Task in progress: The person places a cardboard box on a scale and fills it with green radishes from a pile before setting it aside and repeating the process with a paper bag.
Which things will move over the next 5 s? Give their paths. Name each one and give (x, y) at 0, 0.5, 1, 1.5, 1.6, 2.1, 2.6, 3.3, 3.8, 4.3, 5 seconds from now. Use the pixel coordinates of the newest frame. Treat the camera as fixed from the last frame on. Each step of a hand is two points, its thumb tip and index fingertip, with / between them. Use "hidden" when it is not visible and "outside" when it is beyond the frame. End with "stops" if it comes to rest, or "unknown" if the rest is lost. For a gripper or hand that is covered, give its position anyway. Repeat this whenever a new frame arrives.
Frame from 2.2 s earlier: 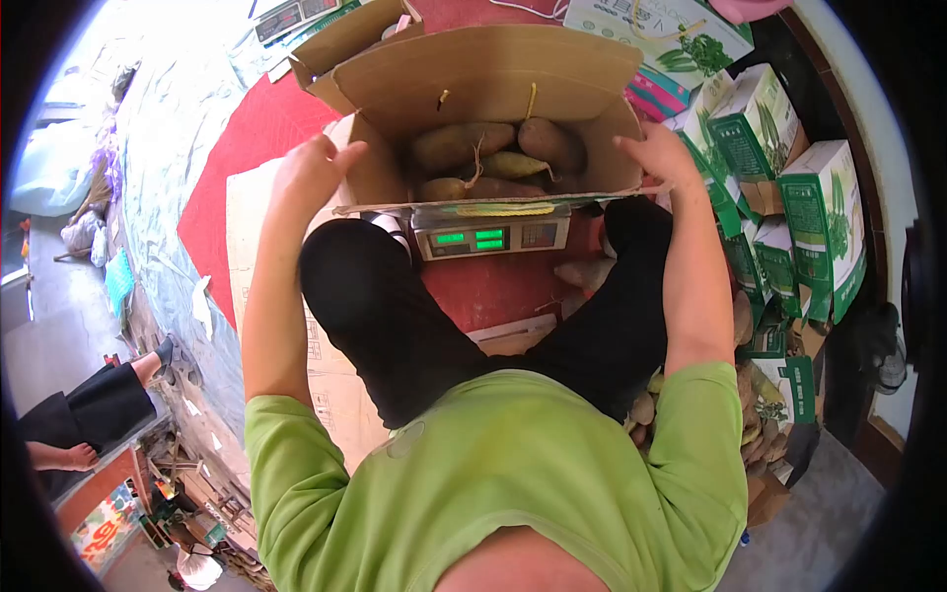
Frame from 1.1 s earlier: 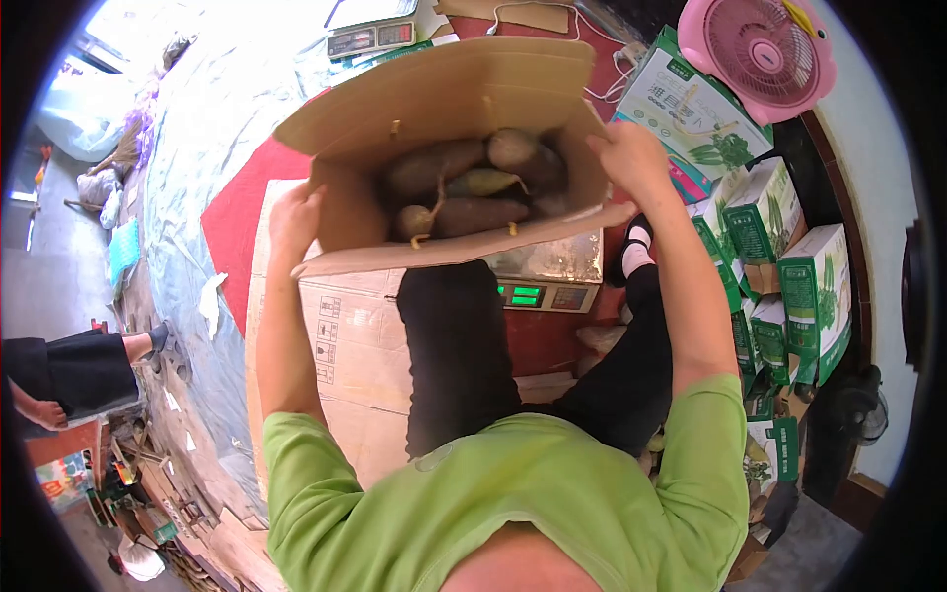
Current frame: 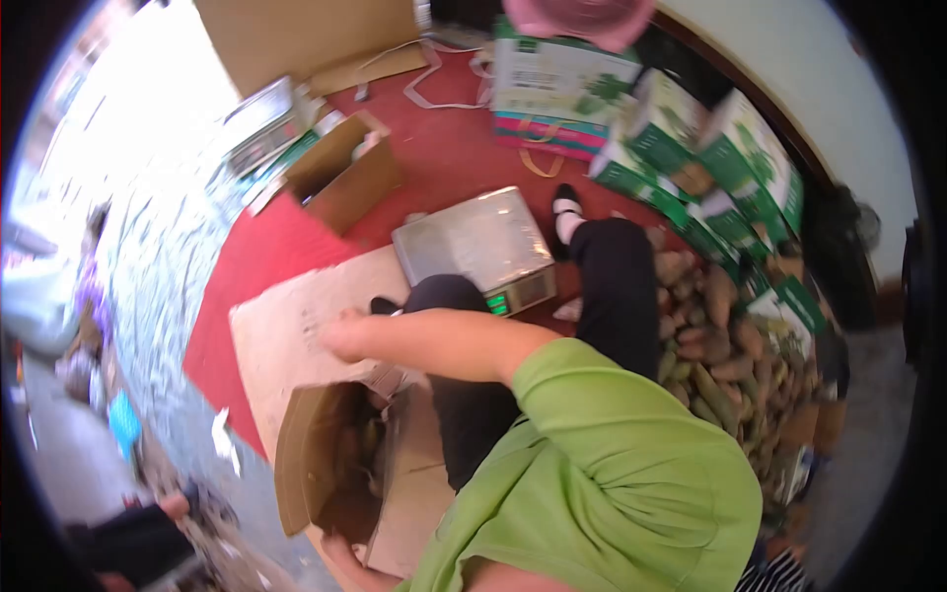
open cardboard box of radishes: (358, 466) (321, 444) stops
green and white cardboard box with yellow handles: (752, 157) (752, 157) (752, 157) (752, 157) (752, 157) (752, 169) (747, 150) (609, 125) (444, 136) (434, 213) (436, 204)
left hand: (330, 519)/(333, 522) (291, 464)/(281, 454) (427, 294)/(430, 290) (528, 255)/(527, 253) (528, 252)/(526, 249) (526, 247)/(522, 246) (518, 256)/(513, 254) (503, 268)/(499, 265) (509, 281)/(504, 281) (513, 269)/(511, 261) (438, 225)/(427, 179)
right hand: (346, 350)/(343, 347) (405, 216)/(396, 213) (656, 192)/(652, 190) (733, 212)/(738, 210) (739, 210)/(745, 211) (748, 193)/(752, 206) (760, 163)/(760, 164) (696, 82)/(691, 85) (524, 136)/(510, 134) (529, 199)/(529, 195) (534, 190)/(528, 192)

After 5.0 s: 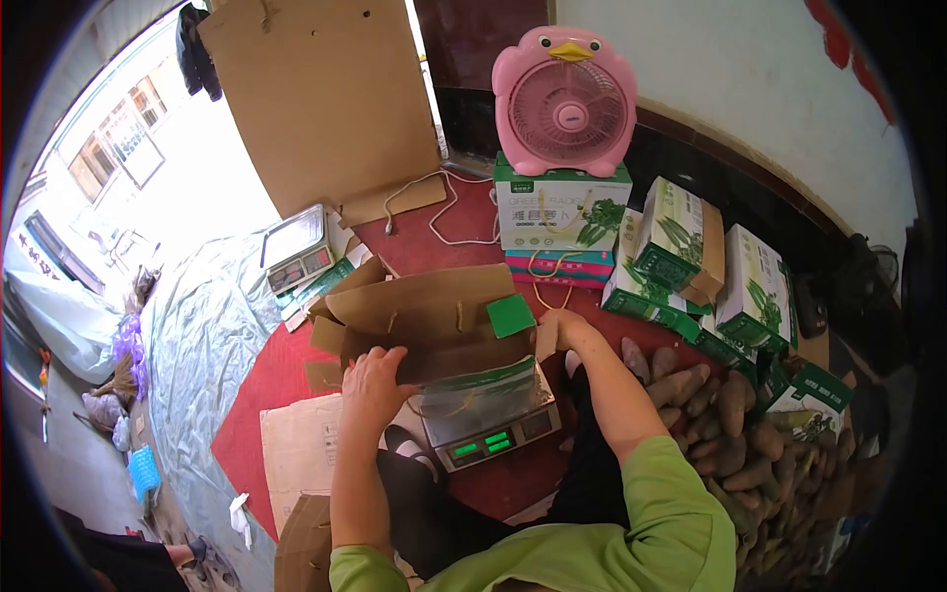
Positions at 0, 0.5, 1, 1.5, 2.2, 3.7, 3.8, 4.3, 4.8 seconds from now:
green and white cardboard box with yellow handles: (436, 352) (443, 354) (453, 349) (489, 349) (511, 350) (480, 355) (479, 356) (475, 356) (482, 352)
long green radish: hidden hidden hidden hidden hidden (653, 489) (660, 463) (610, 299) (530, 359)
left hand: (411, 391)/(402, 351) (435, 400)/(440, 394) (452, 399)/(460, 392) (459, 394)/(466, 382) (459, 385)/(462, 373) (461, 398)/(464, 394) stops
right hand: (533, 332)/(528, 334) (554, 318)/(549, 311) (570, 280)/(566, 268) (634, 389)/(633, 387) (662, 466)/(668, 459) (658, 474)/(672, 457) (666, 452)/(679, 433) (628, 300)/(646, 266) (487, 343)/(488, 322)

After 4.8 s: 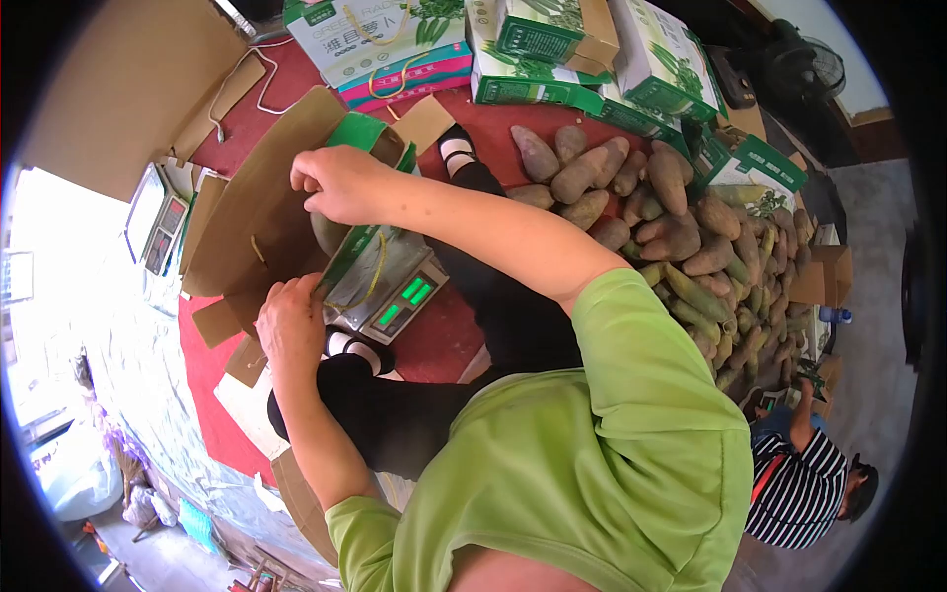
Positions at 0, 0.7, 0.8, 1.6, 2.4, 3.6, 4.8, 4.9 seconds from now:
green and white cardboard box with yellow handles: (303, 229) (345, 212) (347, 210) (329, 217) (304, 236) (342, 224) (335, 229) (328, 230)
tapered green radish: hidden (648, 274) (648, 274) (635, 277) (511, 80) hidden hidden hidden
right hand: (309, 212)/(301, 185) (598, 257)/(599, 250) (625, 277)/(625, 266) (671, 288)/(670, 276) (549, 76)/(553, 34) (599, 213)/(600, 205) (633, 306)/(630, 292) (636, 302)/(635, 283)

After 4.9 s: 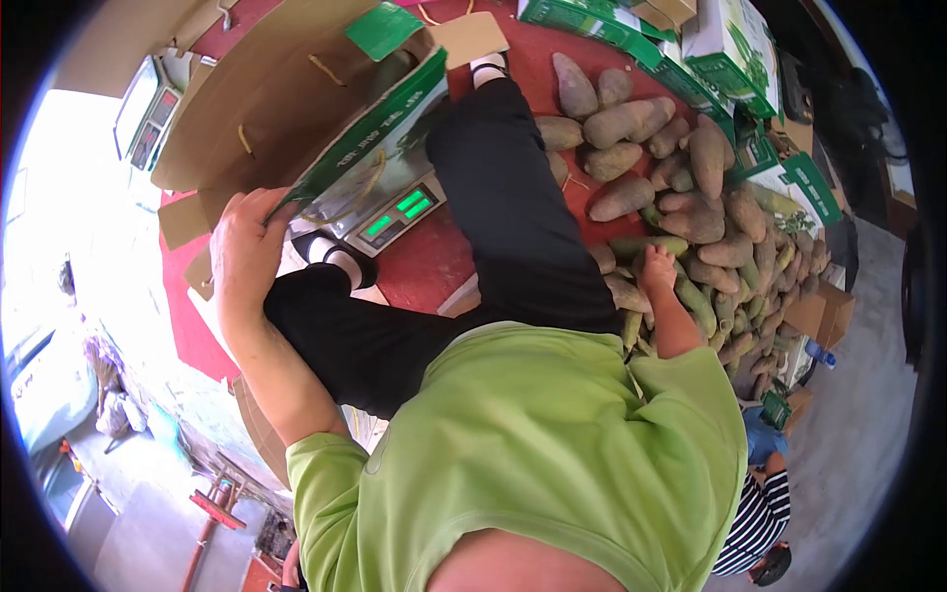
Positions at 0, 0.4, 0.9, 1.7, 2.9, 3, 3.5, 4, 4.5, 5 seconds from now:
green and white cardboard box with yellow handles: (318, 126) (313, 130) (305, 134) (335, 120) (304, 124) (301, 125) (306, 129) (312, 123) (335, 116) (336, 115)
short brownish radish: (645, 269) (627, 155) (362, 30) hidden (324, 144) stops
muddy brown-green radish: (627, 293) (627, 293) (627, 293) (627, 293) (616, 226) (608, 169) (265, 30) hidden hidden hidden
right hand: (645, 271)/(649, 251) (631, 170)/(659, 133) (370, 39)/outside (614, 208)/(617, 195) (615, 246)/(628, 211) (611, 202)/(628, 166) (338, 46)/outside (356, 57)/(354, 23) (619, 210)/(622, 198) (593, 259)/(615, 250)

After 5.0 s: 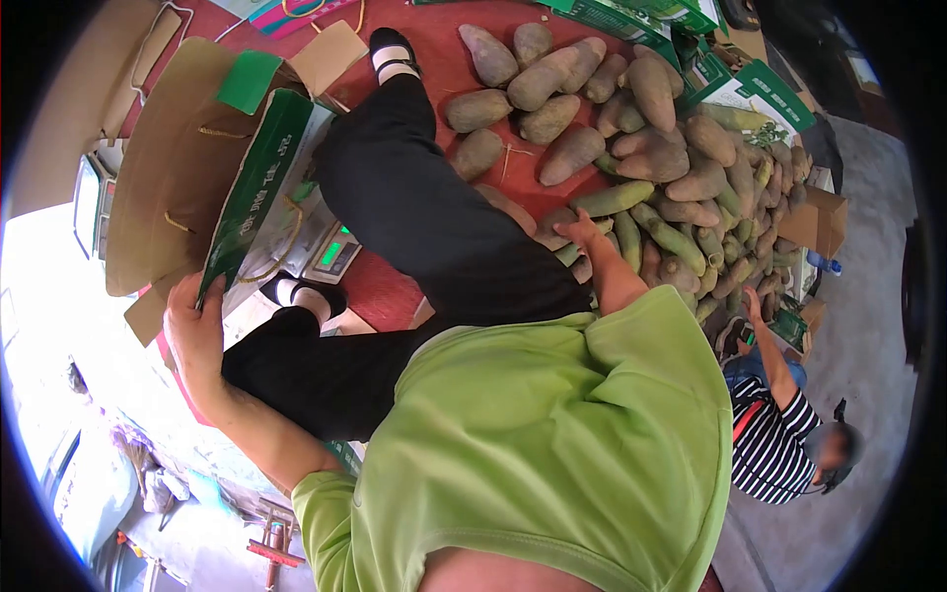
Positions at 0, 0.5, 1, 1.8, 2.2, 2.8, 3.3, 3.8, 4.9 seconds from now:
green and white cardboard box with yellow handles: (229, 185) (230, 181) (230, 180) (199, 210) (188, 228) (187, 235) (219, 195) (220, 187) (203, 204)
thick brown radish: (555, 228) (551, 229) (533, 214) (539, 138) outside (257, 181) stops
right hand: (554, 227)/(577, 210) (551, 216)/(571, 208) (523, 211)/(541, 184) (526, 168)/(546, 130) outside (227, 174)/(191, 166) (500, 82)/(497, 65) (600, 212)/(597, 197) (588, 212)/(581, 195)

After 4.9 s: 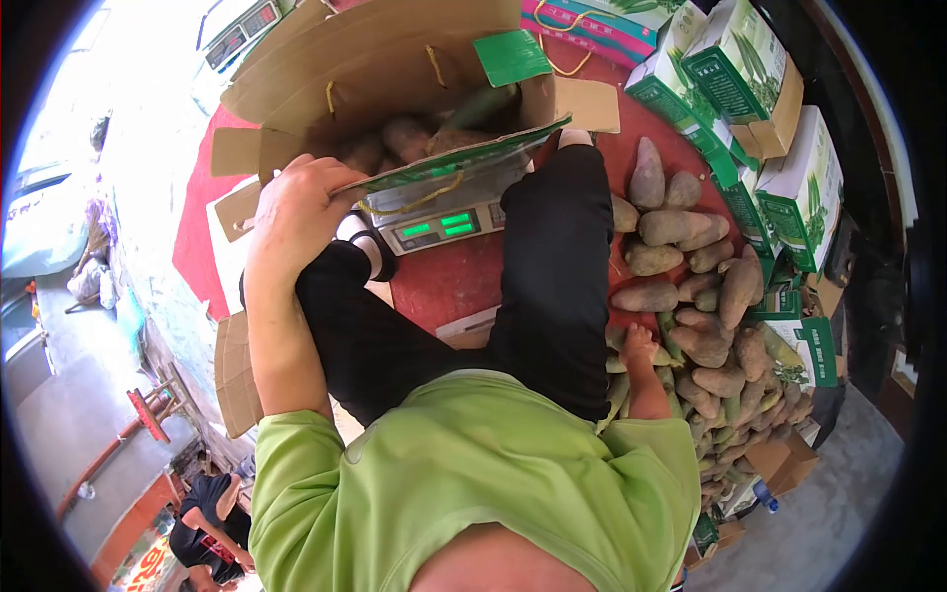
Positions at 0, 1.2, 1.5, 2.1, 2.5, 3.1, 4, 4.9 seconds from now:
green and white cardboard box with yellow handles: (407, 118) (370, 134) (367, 127) (428, 130) (443, 122) (423, 116) (385, 132) (393, 139)
long green radish: (644, 348) (399, 40) (425, 159) (425, 159) (425, 159) (425, 159) (425, 159) hidden
slender green radish with root tail: (621, 366) (621, 366) (621, 366) (621, 366) (621, 366) (621, 366) (632, 294) (344, 144)
right hand: (629, 348)/(632, 331) (403, 93)/(405, 19) (428, 115)/(426, 86) (651, 245)/(656, 237) (591, 358)/(591, 345) (586, 366)/(583, 354) (617, 302)/(636, 288) (495, 54)/outside

